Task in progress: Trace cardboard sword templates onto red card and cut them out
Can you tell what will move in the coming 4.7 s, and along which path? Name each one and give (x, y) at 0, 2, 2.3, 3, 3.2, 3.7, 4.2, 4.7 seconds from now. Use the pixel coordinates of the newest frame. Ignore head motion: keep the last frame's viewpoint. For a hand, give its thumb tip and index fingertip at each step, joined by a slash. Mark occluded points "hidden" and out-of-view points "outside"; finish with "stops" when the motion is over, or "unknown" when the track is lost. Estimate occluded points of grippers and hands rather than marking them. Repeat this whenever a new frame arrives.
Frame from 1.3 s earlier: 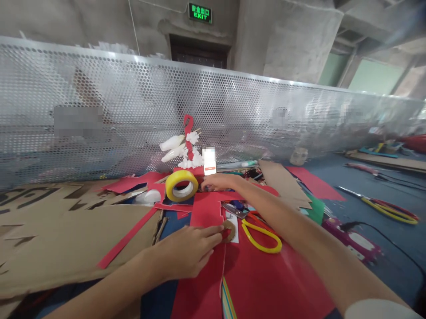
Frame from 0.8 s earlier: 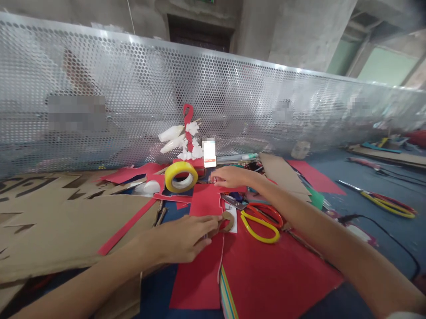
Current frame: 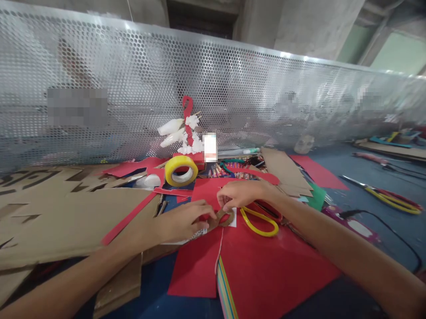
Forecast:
brown cardboard sword template: (200, 233) (126, 197) (131, 198) (142, 201) (141, 202) (165, 208) (175, 215) (191, 205)
notched red card offcut: (200, 248) (217, 236) (247, 201) (245, 195) stops
pink crayon: (220, 190) hidden hidden hidden hidden hidden (215, 171) (230, 171)
left hand: (207, 224)/(215, 224) (157, 186)/(155, 192) unknown
right hand: (226, 212)/(224, 208) (199, 222)/(203, 227) (227, 191)/(226, 196) (197, 224)/(198, 228) (199, 218)/(198, 223) (203, 188)/(211, 183) (219, 196)/(227, 186) (234, 186)/(240, 176)

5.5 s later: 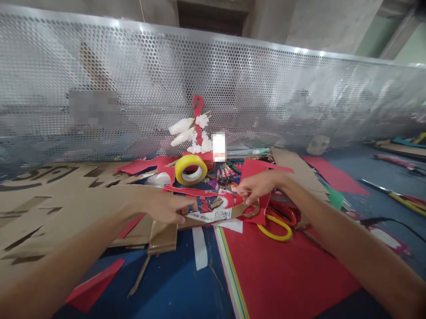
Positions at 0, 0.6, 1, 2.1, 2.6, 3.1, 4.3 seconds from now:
brown cardboard sword template: (203, 218) (216, 214) (215, 206) (208, 206) (209, 212) (205, 219) (199, 218)
pink crayon: (235, 189) (238, 185) (241, 178) (236, 185) (235, 187) (233, 191) (239, 189)
left hand: (184, 224)/(193, 217) (218, 227)/(220, 206) (205, 216)/(208, 205) (191, 214)/(195, 210) (193, 222)/(199, 218) (188, 218)/(194, 226) (178, 223)/(194, 215)
right hand: (248, 206)/(249, 193) (248, 202)/(251, 189) (250, 197)/(254, 185) (245, 202)/(250, 189) (247, 205)/(250, 191) (244, 209)/(248, 198) (250, 208)/(253, 199)

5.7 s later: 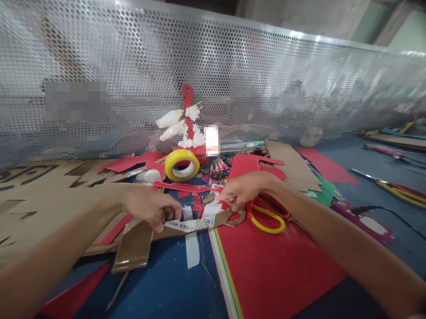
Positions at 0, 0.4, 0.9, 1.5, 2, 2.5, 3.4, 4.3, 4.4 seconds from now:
brown cardboard sword template: (181, 227) (178, 235) (178, 234) (203, 233) stops
pink crayon: (220, 198) (218, 206) (216, 211) (216, 210) (215, 188) (234, 212) (241, 217) (245, 220) (244, 222)
left hand: (160, 234)/(174, 225) (146, 242)/(168, 231) (145, 233)/(170, 227) (198, 228)/(223, 226) (204, 230)/(224, 226) stops
right hand: (235, 211)/(235, 197) (233, 221)/(233, 204) (233, 217)/(231, 209) (233, 220)/(232, 211) (217, 205)/(231, 202) (226, 223)/(229, 230) (233, 230)/(231, 234) (242, 227)/(243, 233) (241, 226)/(248, 232)

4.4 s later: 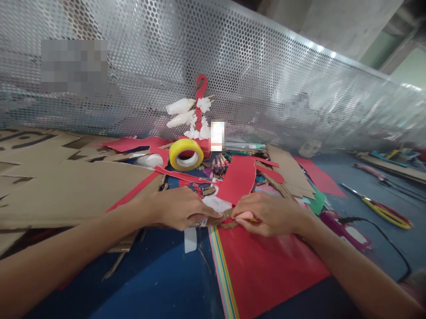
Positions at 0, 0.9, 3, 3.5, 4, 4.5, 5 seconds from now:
brown cardboard sword template: (201, 222) (201, 221) (192, 194) (195, 196) (199, 198) (148, 204) (148, 204)
red card strip with rounded end: hidden hidden (194, 225) (191, 227) (194, 222) (183, 198) (178, 191)
pink crayon: (244, 215) (234, 200) (249, 224) stops
left hand: (202, 218)/(221, 219) (203, 217)/(223, 220) (190, 201)/(207, 191) unknown
right hand: (240, 219)/(245, 225) (228, 203)/(234, 218) (252, 206)/(241, 209) (230, 239)/(223, 217) (232, 228)/(221, 212) (221, 171)/(221, 159) (258, 215)/(254, 195)

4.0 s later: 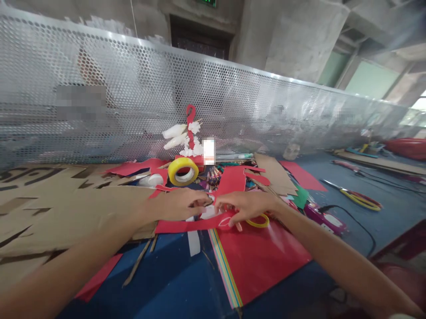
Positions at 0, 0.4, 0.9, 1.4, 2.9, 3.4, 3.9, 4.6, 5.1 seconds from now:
brown cardboard sword template: (198, 204) (161, 211) stops
red card strip with rounded end: (196, 225) (186, 206) (181, 203) (181, 201) (167, 182) (172, 186) (196, 181) (202, 187) (201, 188)
yellow-handled scissors: (257, 221) (257, 221) (253, 215) (268, 198) (173, 267) (208, 195) (234, 191) stops
left hand: (206, 210)/(208, 209) (206, 191)/(200, 192) (197, 185)/(196, 184) (192, 179)/(190, 179) (171, 165)/(167, 164) (175, 168)/(169, 168) (191, 160)/(185, 163) (203, 168)/(199, 174) (202, 168)/(198, 174)
right hand: (229, 227)/(218, 216) (214, 181)/(213, 171) (252, 216)/(247, 199) (273, 195)/(268, 195) (189, 275)/(183, 257) (192, 203)/(204, 202) (229, 192)/(232, 202) (224, 191)/(231, 199) (221, 192)/(227, 200)

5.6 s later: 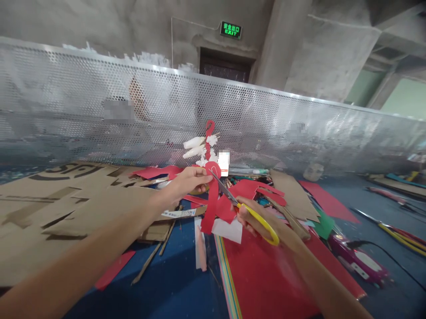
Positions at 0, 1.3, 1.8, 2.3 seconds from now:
right hand: (238, 206)/(237, 215) (229, 209)/(238, 217) unknown

